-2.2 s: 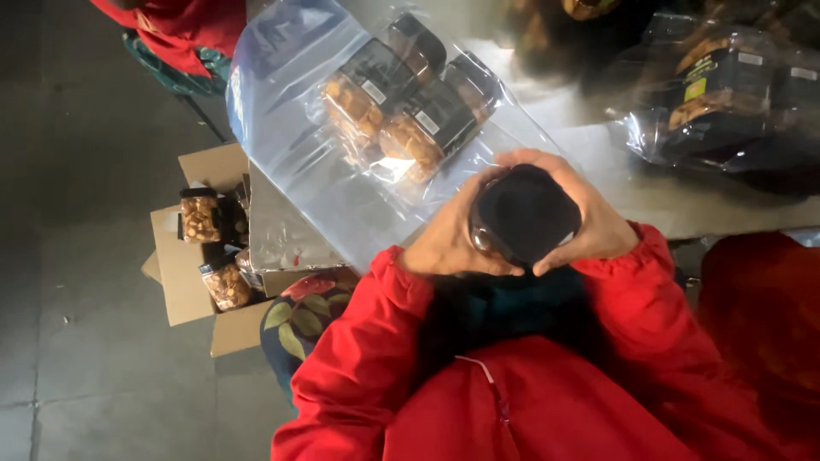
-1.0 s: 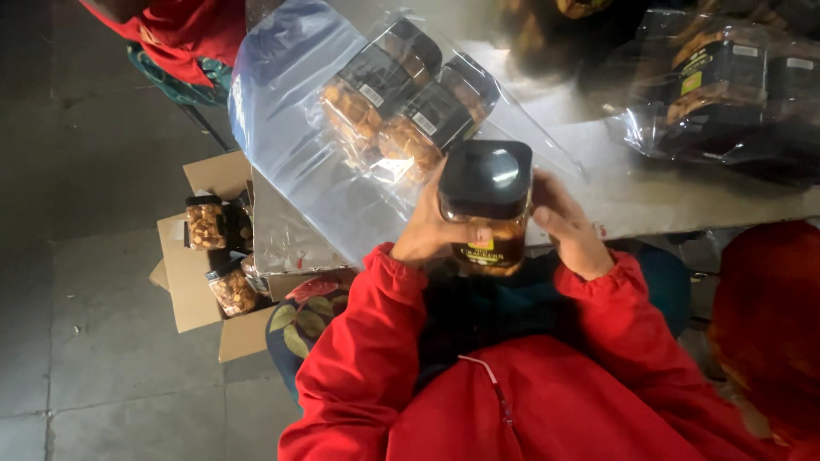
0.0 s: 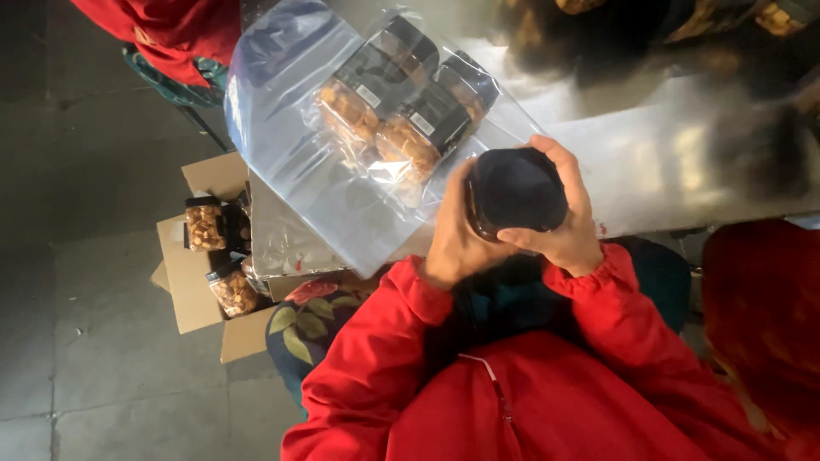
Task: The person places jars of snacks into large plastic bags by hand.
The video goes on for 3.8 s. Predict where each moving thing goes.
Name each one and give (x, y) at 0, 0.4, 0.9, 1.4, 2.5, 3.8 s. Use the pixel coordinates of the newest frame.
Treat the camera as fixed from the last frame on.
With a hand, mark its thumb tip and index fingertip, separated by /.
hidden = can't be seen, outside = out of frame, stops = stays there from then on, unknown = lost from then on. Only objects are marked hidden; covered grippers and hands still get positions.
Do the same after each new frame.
black-lidded cracker jar: (515, 196) (520, 201) (517, 198) (518, 196) (520, 212) (482, 219)
left hand: (529, 245)/(477, 160) (529, 252)/(486, 160) (530, 246)/(484, 164) (535, 232)/(476, 167) (513, 266)/(496, 170) (479, 235)/(475, 168)
right hand: (499, 237)/(534, 144) (509, 245)/(542, 136) (504, 236)/(535, 151) (494, 224)/(540, 155) (510, 266)/(526, 171) (539, 210)/(497, 185)

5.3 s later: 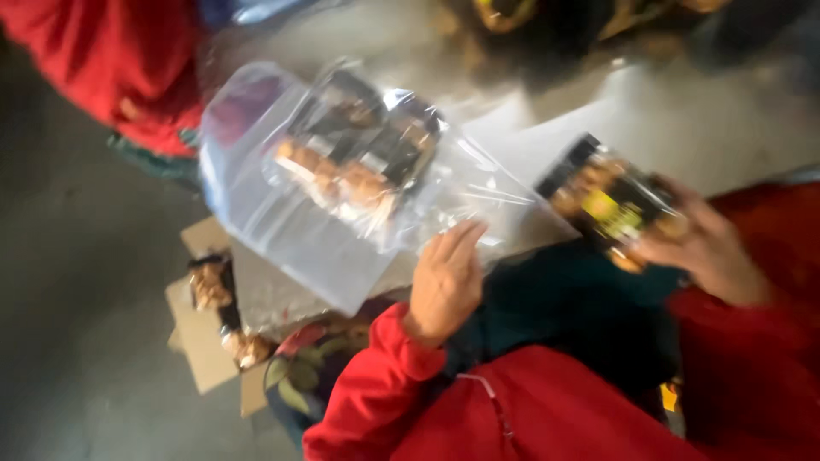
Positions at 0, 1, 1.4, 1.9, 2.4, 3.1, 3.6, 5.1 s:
black-lidded cracker jar: (611, 205) (481, 194) (453, 172) (458, 181) (701, 126) (741, 107) (744, 94) (575, 180)
black-lidded cracker jar: (323, 131) (323, 131) (323, 131) (339, 131) (563, 149) (600, 127) (603, 132) (453, 230)
black-lidded cracker jar: (388, 156) (388, 156) (388, 156) (400, 153) (636, 135) (673, 116) (680, 109) (502, 210)
clear plastic bag: (400, 173) (403, 161) (396, 165) (433, 159) (648, 126) (670, 115) (679, 101) (475, 225)
left hand: (470, 254)/(479, 225) (494, 277)/(522, 229) (506, 300)/(526, 243) (384, 255)/(357, 252) (386, 261)/(358, 258) (380, 259)/(355, 250) (384, 257)/(349, 235) (458, 231)/(429, 200)
right hand: (641, 246)/(651, 184) (531, 260)/(536, 220) (511, 221)/(486, 201) (562, 168)/(546, 178) (819, 49)/(785, 66) outside (748, 111)/(795, 95) (470, 221)/(521, 169)

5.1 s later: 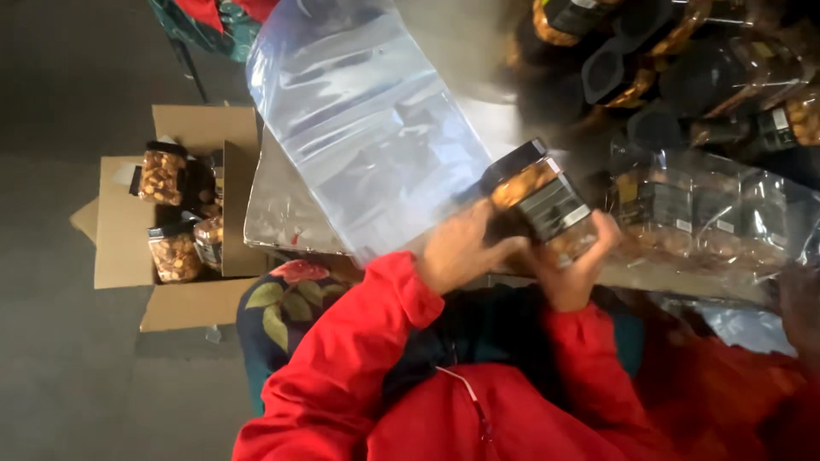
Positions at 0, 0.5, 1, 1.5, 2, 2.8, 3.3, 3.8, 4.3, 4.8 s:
black-lidded cracker jar: (542, 205) (520, 204) (550, 217) (532, 212) (549, 219) (525, 232) (528, 209) (528, 223) (541, 213) (501, 211)
left hand: (512, 242)/(489, 204) (530, 248)/(487, 162) (543, 263)/(534, 181) (531, 261)/(513, 172) (545, 273)/(530, 177) (506, 288)/(518, 182) (522, 259)/(505, 166) (522, 276)/(513, 175) (541, 267)/(511, 169) (498, 188)/(486, 161)
right hand: (525, 237)/(598, 212) (521, 279)/(556, 235) (531, 261)/(578, 166) (535, 260)/(567, 168) (534, 263)/(569, 176) (551, 291)/(522, 182) (513, 259)/(549, 170) (517, 268)/(546, 174) (516, 250)/(568, 171) (507, 265)/(528, 200)

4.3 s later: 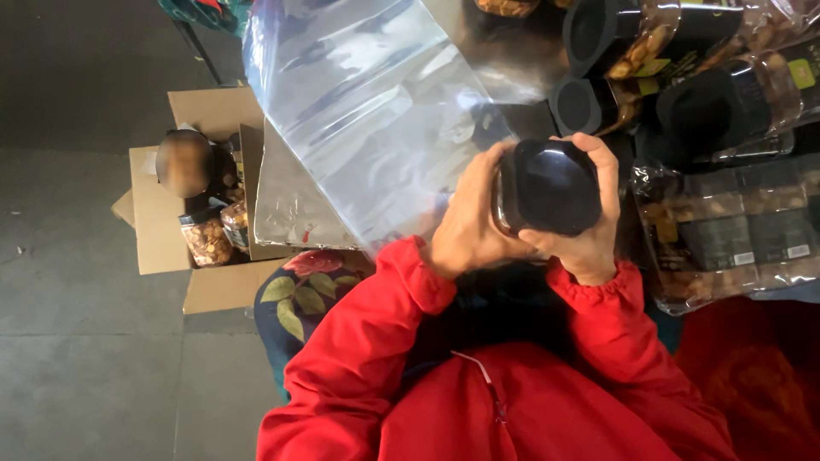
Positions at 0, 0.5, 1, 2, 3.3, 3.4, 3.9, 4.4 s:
black-lidded cracker jar: (545, 190) (501, 187) (531, 171) (562, 167) (536, 180) (539, 177) (535, 180) (528, 171)
left hand: (545, 248)/(510, 140) (495, 163)/(484, 130) (486, 215)/(456, 164) (480, 237)/(493, 170) (466, 245)/(475, 181) (466, 240)/(482, 180) (467, 253)/(486, 217) (372, 290)/(368, 285)
right hand: (516, 234)/(575, 141) (509, 246)/(532, 171) (584, 202)/(595, 163) (547, 209)/(625, 167) (526, 213)/(599, 165) (526, 215)/(599, 166) (525, 218)/(600, 168) (521, 212)/(594, 153)

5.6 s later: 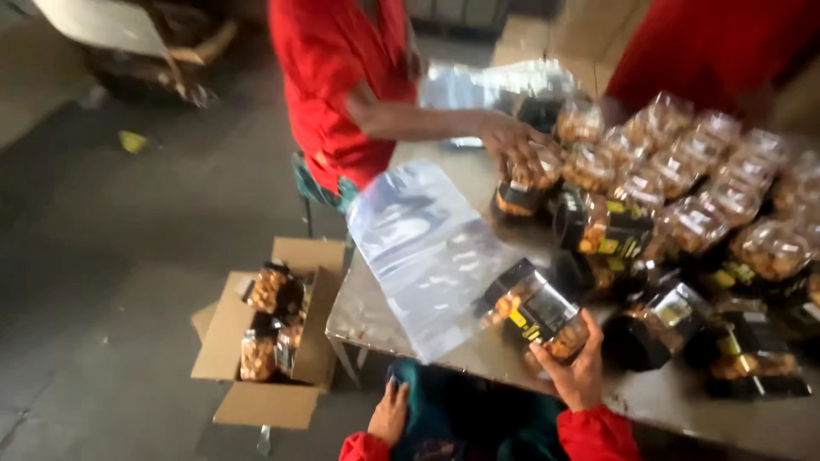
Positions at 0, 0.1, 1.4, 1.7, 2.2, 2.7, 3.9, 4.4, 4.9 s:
black-lidded cracker jar: (538, 311) (543, 323) (546, 337) (552, 334) (553, 337) (549, 354) (465, 317) (524, 333) (479, 369)
clear plastic bag: (425, 256) (425, 256) (425, 256) (425, 256) (425, 256) (415, 273) (405, 276) (404, 274) (399, 271)
left hand: (420, 398)/(391, 368) (431, 421)/(411, 381) (431, 409)/(438, 348) (426, 413)/(443, 364) (413, 390)/(436, 348) (446, 378)/(447, 362) (464, 394)/(469, 388) (438, 371)/(464, 339) (437, 371)/(458, 323)
right hand: (536, 352)/(586, 316) (540, 358)/(590, 323) (539, 381)/(579, 338) (549, 378)/(589, 335) (556, 385)/(600, 341) (564, 386)/(617, 357) (483, 347)/(523, 306) (562, 367)/(596, 335) (496, 418)/(534, 378)

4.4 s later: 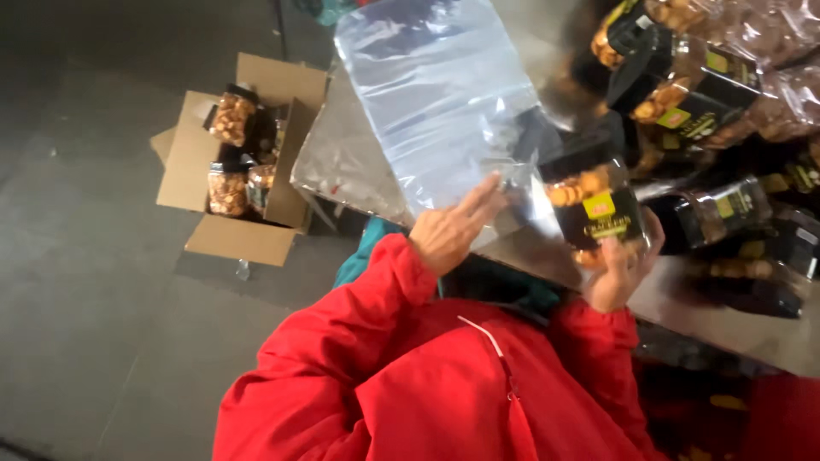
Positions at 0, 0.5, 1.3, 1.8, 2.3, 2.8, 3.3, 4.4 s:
black-lidded cracker jar: (592, 205) (537, 241) (517, 185) (486, 160) (486, 157) (452, 98) (443, 91) (556, 63)
clear plastic bag: (442, 113) (442, 109) (459, 126) (456, 130) (459, 128) (455, 131) (466, 124) (489, 114)
left hand: (463, 228)/(500, 198) (467, 230)/(505, 183) (514, 272)/(560, 247) (485, 257)/(524, 217) (505, 279)/(558, 245) (503, 271)/(556, 247) (501, 268)/(555, 251) (480, 237)/(510, 190)
right hand: (609, 239)/(648, 208) (521, 278)/(581, 249) (519, 237)/(551, 208) (559, 246)/(587, 220) (467, 206)/(503, 143) (445, 152)/(499, 92) (441, 144)/(497, 90) (581, 260)/(584, 239)

